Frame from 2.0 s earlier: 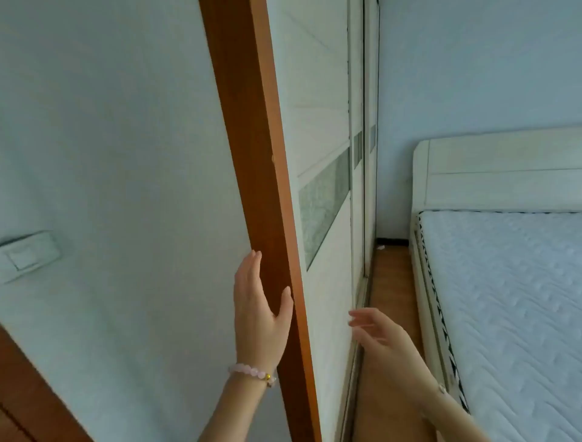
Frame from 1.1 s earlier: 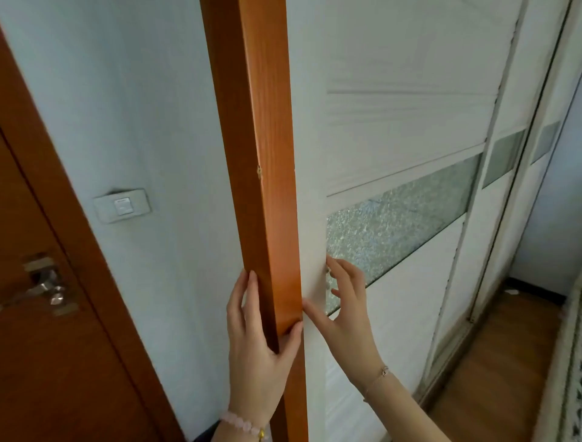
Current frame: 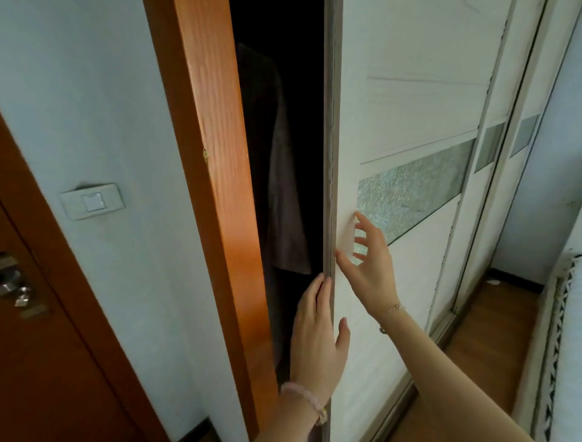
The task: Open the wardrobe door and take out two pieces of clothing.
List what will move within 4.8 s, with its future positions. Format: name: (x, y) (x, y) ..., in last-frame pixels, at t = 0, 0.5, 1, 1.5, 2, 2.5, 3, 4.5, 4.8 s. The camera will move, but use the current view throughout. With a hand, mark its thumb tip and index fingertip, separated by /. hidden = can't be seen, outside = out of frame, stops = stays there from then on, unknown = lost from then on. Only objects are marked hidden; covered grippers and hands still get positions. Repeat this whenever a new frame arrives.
white sliding wardrobe door: (409, 191) (441, 162) (468, 154) (478, 149) (487, 139) (487, 137) (474, 194) stops
black Li-Ning shirt on blue hanger: hidden hidden (336, 132) (336, 132) (336, 132) (336, 132) (336, 132) (290, 142) (297, 149)
navy shorts on purple hanger: hidden hidden (345, 168) (345, 168) (345, 168) (345, 168) (345, 168) (338, 136) (333, 143)
left hand: (348, 313)/(331, 270) (390, 240)/(372, 232) (421, 228)/(407, 216) (436, 218)/(424, 206) (448, 209)/(431, 198) (452, 205)/(438, 200) (405, 137)/(403, 126) (297, 44)/(291, 40) (299, 66)/(303, 69)
right hand: (333, 248)/(354, 210) (383, 219)/(394, 178) (418, 201)/(431, 165) (430, 189)/(447, 156) (443, 177)/(457, 150) (445, 176)/(460, 150) (407, 108)/(408, 92) (363, 60)/(344, 57) (360, 73)/(343, 69)

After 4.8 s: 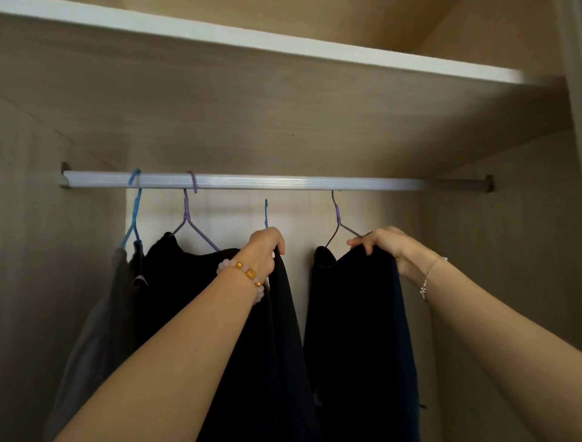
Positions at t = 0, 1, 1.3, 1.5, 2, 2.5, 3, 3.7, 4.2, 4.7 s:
black Li-Ning shirt on blue hanger: (286, 355) outside outside outside outside hidden hidden hidden hidden hidden
navy shorts on purple hanger: (362, 346) outside outside outside hidden hidden hidden hidden hidden hidden
left hand: (278, 250)/(285, 253) outside outside outside unknown
right hand: (376, 257)/(353, 249) outside outside unknown

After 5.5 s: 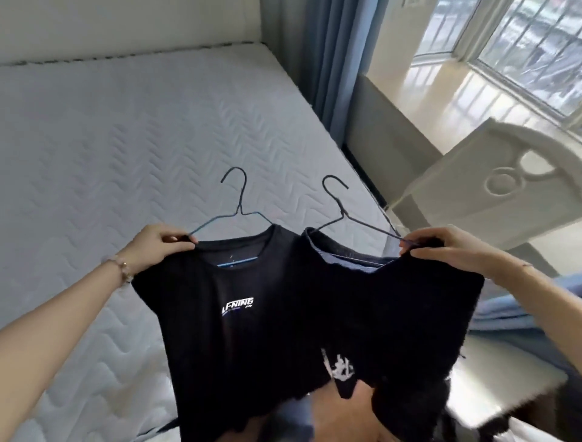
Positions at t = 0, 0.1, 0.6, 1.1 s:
black Li-Ning shirt on blue hanger: (232, 337) (235, 321) (240, 269) (231, 279)
navy shorts on purple hanger: (387, 324) (373, 301) (338, 246) (335, 245)
left hand: (193, 248)/(200, 243) (192, 238)/(199, 231) (195, 202)/(197, 197) (198, 223)/(193, 216)
right hand: (410, 252)/(399, 246) (398, 234)/(389, 228) (352, 187)/(346, 186) (339, 194)/(336, 188)

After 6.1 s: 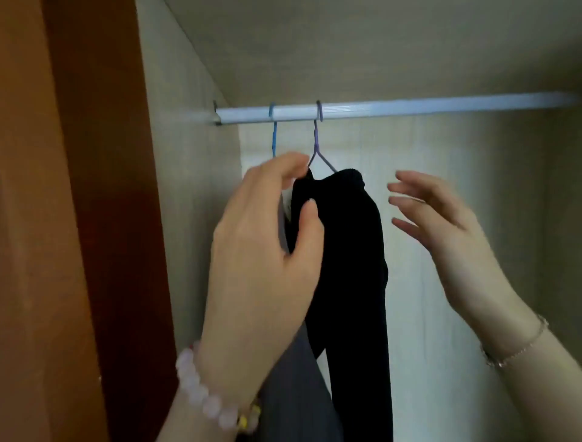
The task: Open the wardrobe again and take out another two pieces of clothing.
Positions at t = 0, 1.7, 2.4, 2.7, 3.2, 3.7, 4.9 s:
gray cat T-shirt on blue hanger: (296, 387) (300, 399) outside outside outside hidden hidden
black trousers on purple hanger: (350, 292) (380, 379) outside outside hidden hidden hidden
left hand: (318, 191)/(317, 142) (315, 327)/(322, 309) outside outside unknown
right hand: (393, 201)/(388, 177) (392, 324)/(359, 297) outside outside unknown

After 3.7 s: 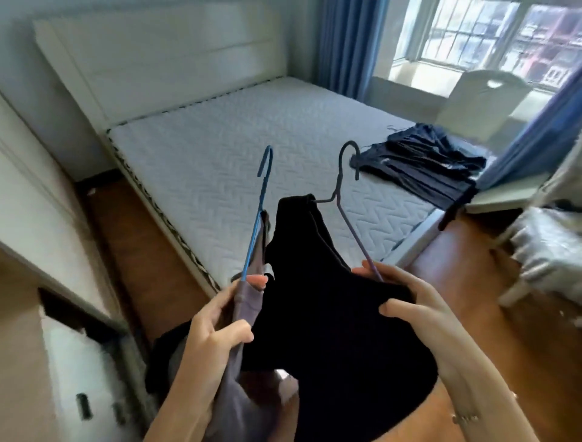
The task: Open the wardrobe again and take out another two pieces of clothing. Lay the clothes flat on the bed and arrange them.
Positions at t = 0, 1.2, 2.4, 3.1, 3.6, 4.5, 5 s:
gray cat T-shirt on blue hanger: (241, 387) (493, 206) (371, 201) (283, 213) (283, 232) (301, 244) (301, 244)
black trousers on purple hanger: (341, 337) outside (430, 136) (338, 174) (337, 188) (351, 187) (353, 187)
left hand: (262, 337)/(283, 282) (536, 171)/(530, 156) (337, 144)/(343, 152) (243, 167)/(245, 173) (253, 198)/(245, 196) (406, 231)/(400, 232) (405, 228)/(401, 232)
right hand: (387, 317)/(362, 271) outside (438, 93)/(427, 87) (328, 131)/(321, 131) (324, 167)/(318, 163) (424, 207)/(418, 208) (421, 213)/(418, 215)

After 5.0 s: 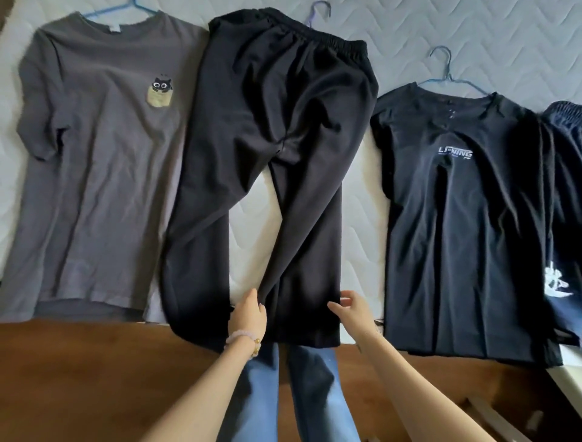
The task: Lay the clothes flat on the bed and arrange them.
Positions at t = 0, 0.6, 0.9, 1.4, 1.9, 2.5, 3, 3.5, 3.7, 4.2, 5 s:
black trousers on purple hanger: (277, 150) (279, 150) (281, 153) (285, 155) (284, 157) (277, 164) stops
left hand: (258, 301)/(255, 296) (329, 335)/(332, 321) (307, 292)/(304, 280) (324, 316)/(323, 317) (310, 301)/(304, 307) (291, 337)/(285, 322) (295, 375)/(288, 350) (298, 378)/(286, 391) (278, 365)/(276, 357) (175, 288)/(165, 272) (194, 262)/(194, 250)
right hand: (331, 306)/(333, 301) (320, 296)/(323, 297) (373, 297)/(366, 295) (366, 327)/(361, 320) (369, 314)/(363, 318) (360, 367)/(356, 368) (384, 366)/(385, 375) (410, 365)/(400, 352) (401, 358)/(394, 339) (247, 295)/(243, 285) (239, 253)/(236, 255)

